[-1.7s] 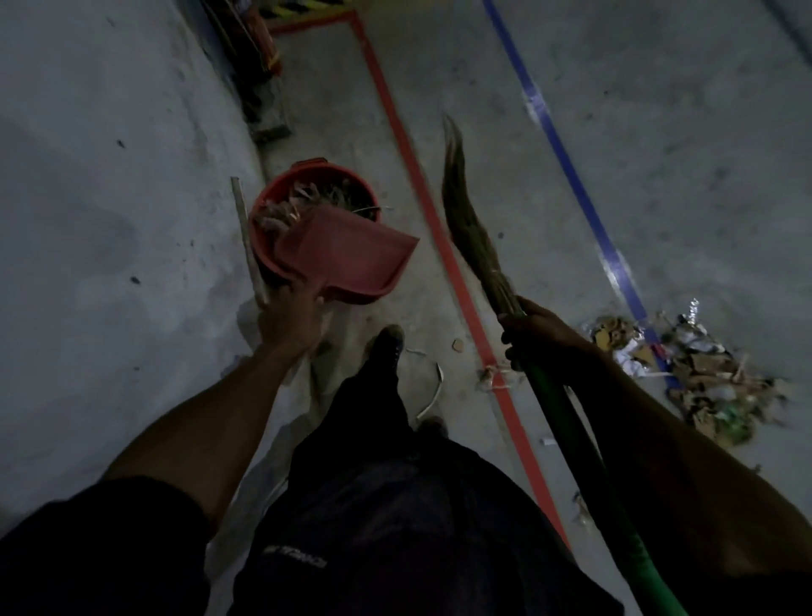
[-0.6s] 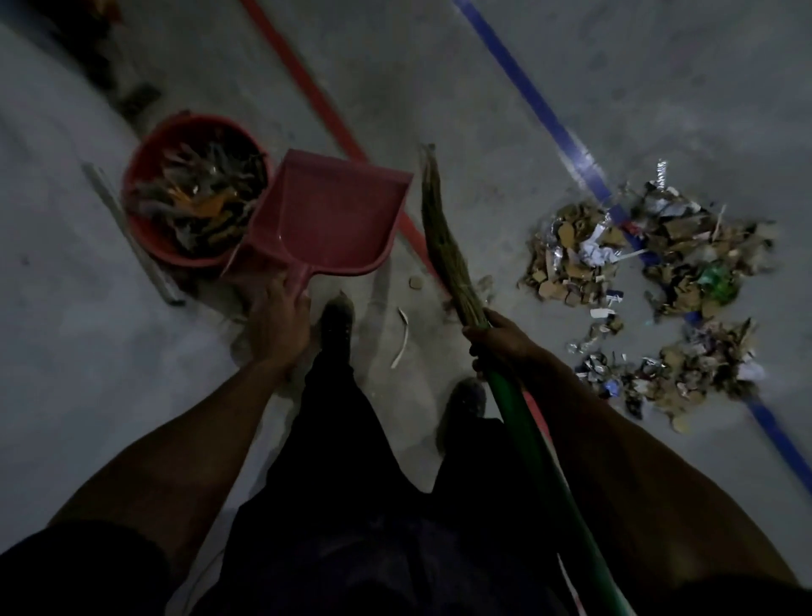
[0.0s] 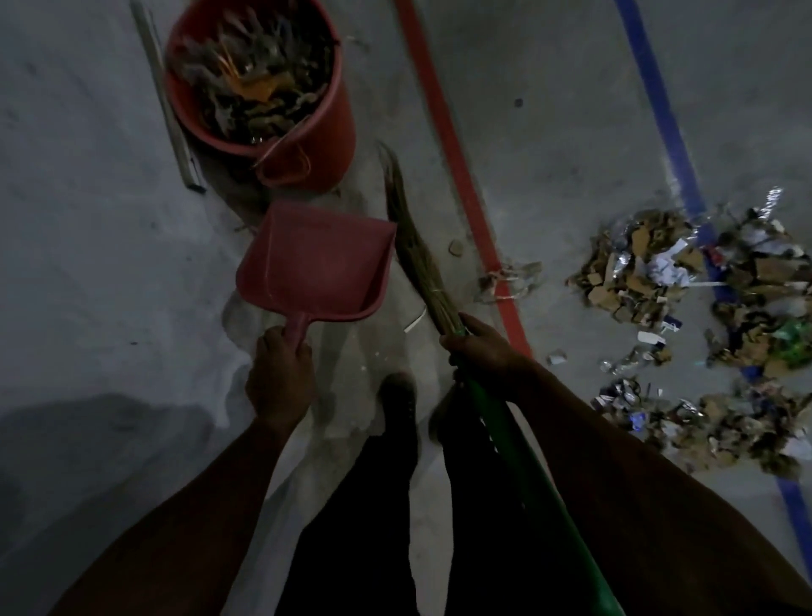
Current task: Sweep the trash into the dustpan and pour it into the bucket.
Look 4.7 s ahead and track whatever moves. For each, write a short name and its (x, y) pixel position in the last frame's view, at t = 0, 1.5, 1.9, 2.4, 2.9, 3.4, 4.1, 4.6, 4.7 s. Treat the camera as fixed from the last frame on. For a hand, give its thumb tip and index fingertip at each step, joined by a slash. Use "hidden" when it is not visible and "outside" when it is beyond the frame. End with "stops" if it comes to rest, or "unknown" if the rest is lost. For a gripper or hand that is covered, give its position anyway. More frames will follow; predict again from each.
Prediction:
red plastic dustpan: (317, 264) (447, 261) (503, 280) (564, 295) (561, 316) (567, 315) (556, 188) (583, 154) (587, 157)
grass broom with green handle: (467, 356) (549, 395) (563, 392) (700, 403) (622, 481) (675, 463) (626, 281) (670, 277) (662, 281)
pile of cardboard and paper scraps: (704, 330) (704, 330) (704, 330) (760, 350) (783, 376) (810, 382) (772, 275) (758, 278) (761, 287)
left hand: (305, 341)/(286, 337) (409, 319)/(397, 304) (460, 332)/(448, 320) (524, 349)/(511, 335) (519, 367)/(514, 347) (526, 361)/(521, 345) (512, 214)/(512, 201) (537, 177)/(537, 165) (542, 178)/(541, 168)
right hand: (443, 341)/(444, 322) (540, 371)/(543, 364) (554, 375)/(556, 372) (697, 380)/(693, 381) (610, 471)/(606, 451) (659, 446)/(668, 428) (631, 254)/(632, 250) (672, 256)/(666, 260) (665, 262)/(663, 262)

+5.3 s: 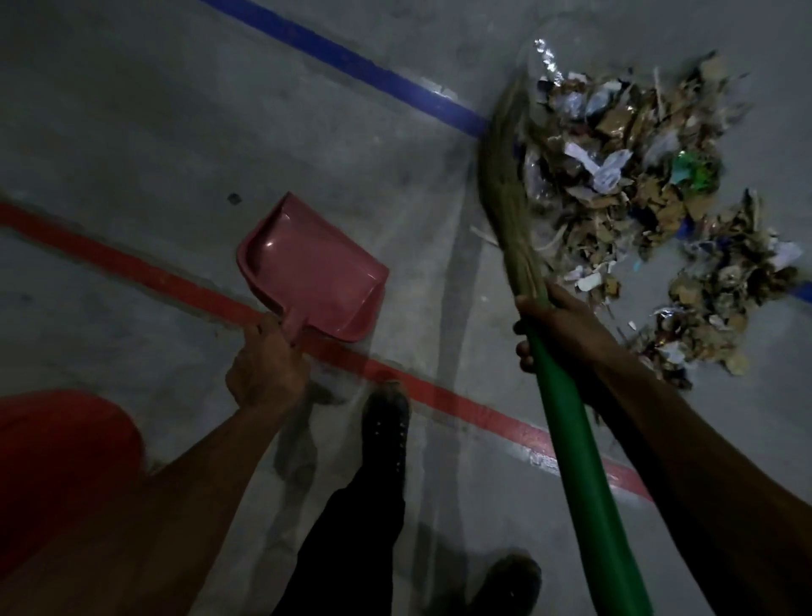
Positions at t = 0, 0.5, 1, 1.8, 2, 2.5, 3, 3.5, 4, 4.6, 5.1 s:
red plastic dustpan: (312, 272) (193, 314) (265, 257) (528, 293) (538, 304) (531, 318) (534, 328) (527, 332) (585, 304) (669, 286) (667, 289)
grass broom with green handle: (540, 330) (306, 328) (498, 302) (687, 508) (657, 513) (644, 491) (571, 486) (604, 515) (732, 509) outside outside
pile of cardboard and paper scraps: (647, 197) (616, 198) (616, 198) (616, 198) (616, 198) (633, 222) (631, 239) (642, 226) (691, 202) (666, 187) (669, 181)
left hand: (293, 346)/(273, 329) (198, 368)/(163, 362) (244, 333)/(225, 319) (468, 354)/(455, 332) (473, 361)/(464, 336) (469, 374)/(459, 347) (470, 380)/(461, 354) (463, 388)/(454, 365) (519, 369)/(507, 346) (637, 359)/(617, 342) (642, 369)/(622, 347)
right hand: (516, 301)/(515, 288) (272, 319)/(280, 306) (478, 281)/(480, 282) (694, 481)/(698, 469) (665, 488)/(667, 485) (644, 470)/(660, 450) (575, 459)/(580, 452) (604, 492)/(606, 481) (733, 476)/(737, 456) outside outside

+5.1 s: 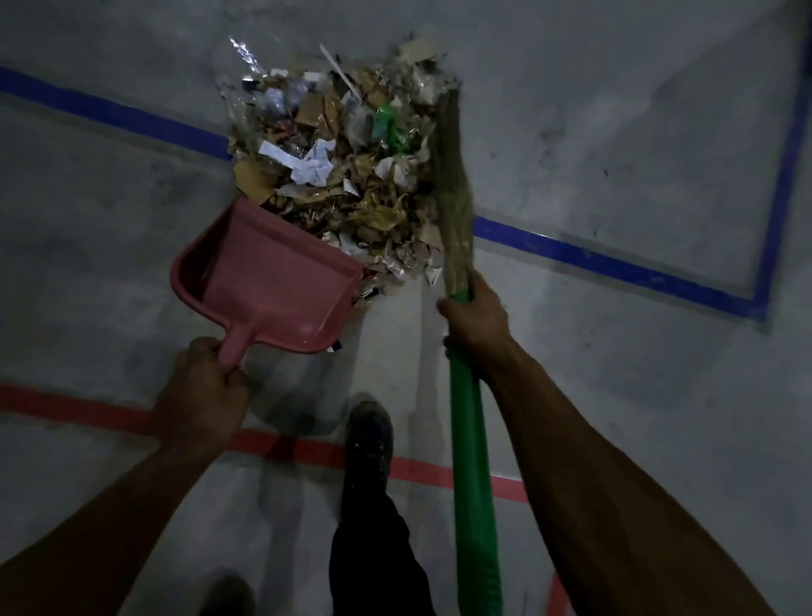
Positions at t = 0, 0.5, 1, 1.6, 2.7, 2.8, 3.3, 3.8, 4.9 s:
red plastic dustpan: (268, 279) (228, 302) (193, 329) (213, 413) (181, 472) (208, 465) (290, 407) (304, 326) (316, 271)
grass broom with green handle: (461, 318) (429, 331) (430, 412) (495, 537) (463, 465) (454, 423) (448, 340) (454, 273) (470, 148)
pile of cardboard and paper scraps: (345, 165) (334, 171) (322, 187) (313, 253) (251, 274) (251, 274) (330, 235) (338, 207) (341, 179)
left hand: (237, 373)/(219, 352) (207, 401)/(185, 385) (181, 429)/(154, 416) (181, 510)/(163, 489) (161, 575)/(142, 555) (187, 564)/(167, 539) (286, 490)/(271, 486) (303, 386)/(292, 385) (316, 325)/(308, 325)
right hand: (444, 304)/(465, 272) (410, 315)/(428, 293) (417, 390)/(424, 381) (495, 507)/(512, 494) (412, 450)/(431, 381) (409, 418)/(427, 348) (421, 338)/(427, 286) (423, 264)/(429, 216) (443, 144)/(435, 101)

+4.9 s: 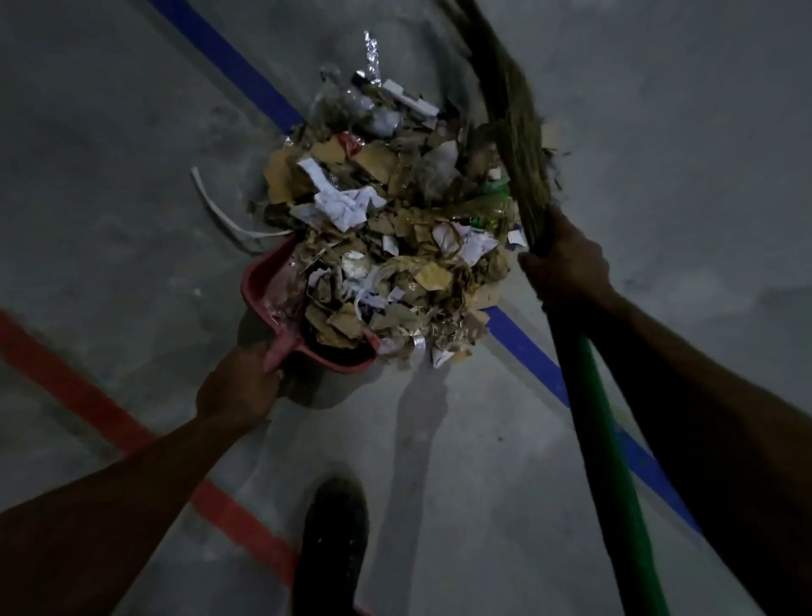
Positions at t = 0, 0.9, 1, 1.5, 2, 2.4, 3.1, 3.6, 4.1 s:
red plastic dustpan: (315, 307) (324, 298) (323, 304) (321, 318) (246, 398) hidden hidden hidden hidden
grass broom with green handle: (556, 273) (505, 308) (481, 326) (437, 402) (440, 566) hidden hidden hidden hidden
pile of cardboard and paper scraps: (393, 229) (378, 252) (372, 259) (362, 279) (302, 360) hidden hidden hidden hidden
left hand: (279, 369)/(271, 364) (299, 350)/(279, 331) (298, 357)/(281, 328) (293, 369)/(278, 339) (191, 519)/(170, 468) unknown
right hand: (527, 252)/(542, 202) (482, 314)/(483, 270) (458, 333)/(455, 282) (417, 404)/(416, 348) (413, 587)/(417, 474) unknown

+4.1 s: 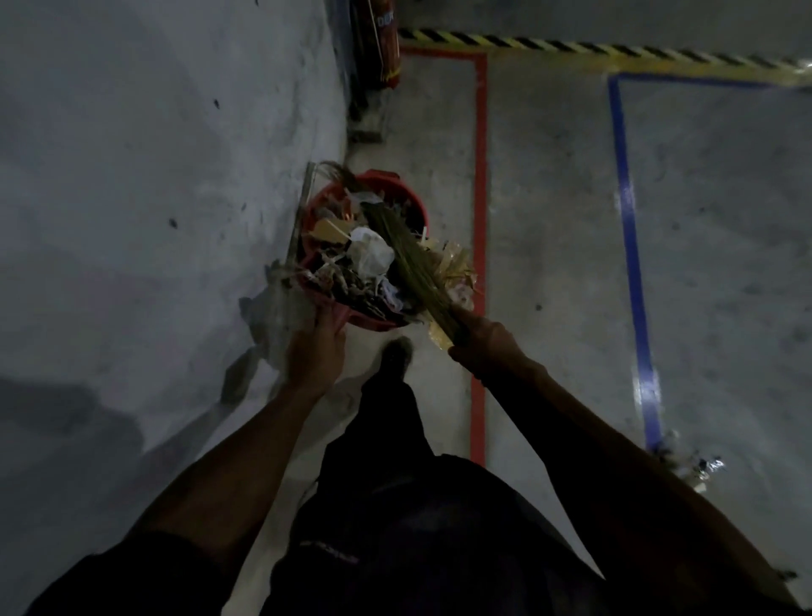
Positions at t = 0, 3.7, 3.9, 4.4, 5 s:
red plastic dustpan: (358, 279) (326, 203) (322, 210) (389, 311) (602, 370)
grass broom with green handle: (462, 335) (410, 275) (422, 296) (499, 486) outside
pile of cardboard and paper scraps: (378, 260) (372, 236) (366, 232) stops
left hand: (345, 332)/(335, 303) (338, 224)/(323, 216) (323, 220)/(312, 222) (358, 338)/(342, 325) (538, 400)/(524, 384)
right hand: (455, 344)/(448, 296) (399, 275)/(409, 254) (408, 294)/(422, 268) (482, 480)/(502, 449) (621, 589)/(639, 574)

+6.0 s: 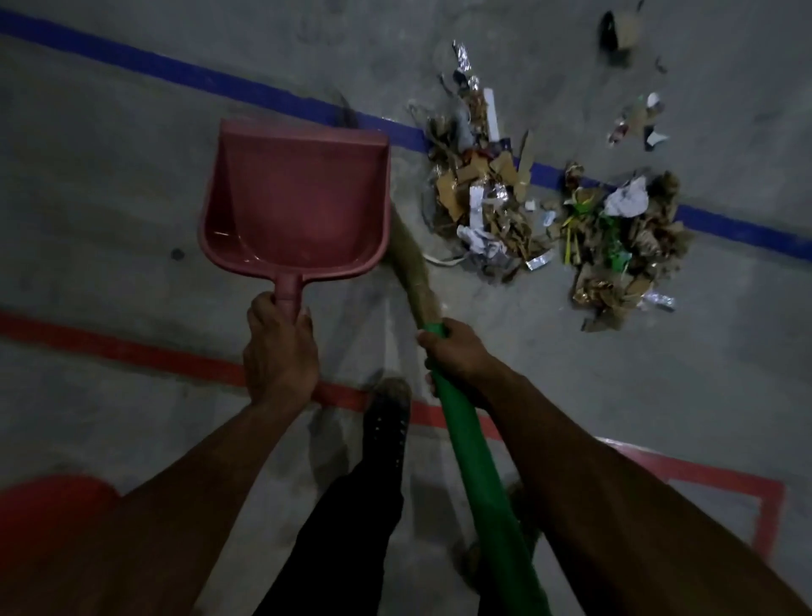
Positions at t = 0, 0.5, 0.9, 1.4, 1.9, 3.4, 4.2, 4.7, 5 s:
red plastic dustpan: (297, 201) (345, 237) (356, 274) (470, 278) (567, 306) (532, 330) (555, 285) (581, 152) (604, 119)
grass broom with green handle: (441, 353) (542, 350) (554, 363) (720, 385) (756, 368) (706, 465) outside (807, 51) (770, 103)
smaller heap of cardboard, paper and foil scraps: (552, 222) (595, 205) (596, 205) (600, 205) (600, 205) (554, 198) (547, 188) stops
left hand: (299, 306)/(273, 301) (324, 329)/(302, 313) (322, 337)/(310, 334) (430, 345)/(418, 341) (539, 369)/(529, 373) (506, 396)/(487, 388) (531, 368)/(511, 360) (581, 229)/(561, 225) (609, 185)/(588, 185)
right hand: (415, 333)/(420, 337) (526, 337)/(524, 327) (537, 353)/(537, 350) (697, 392)/(714, 337) (745, 355)/(747, 345) (689, 454)/(687, 439) outside (788, 44)/(781, 29) (768, 114)/(736, 87)

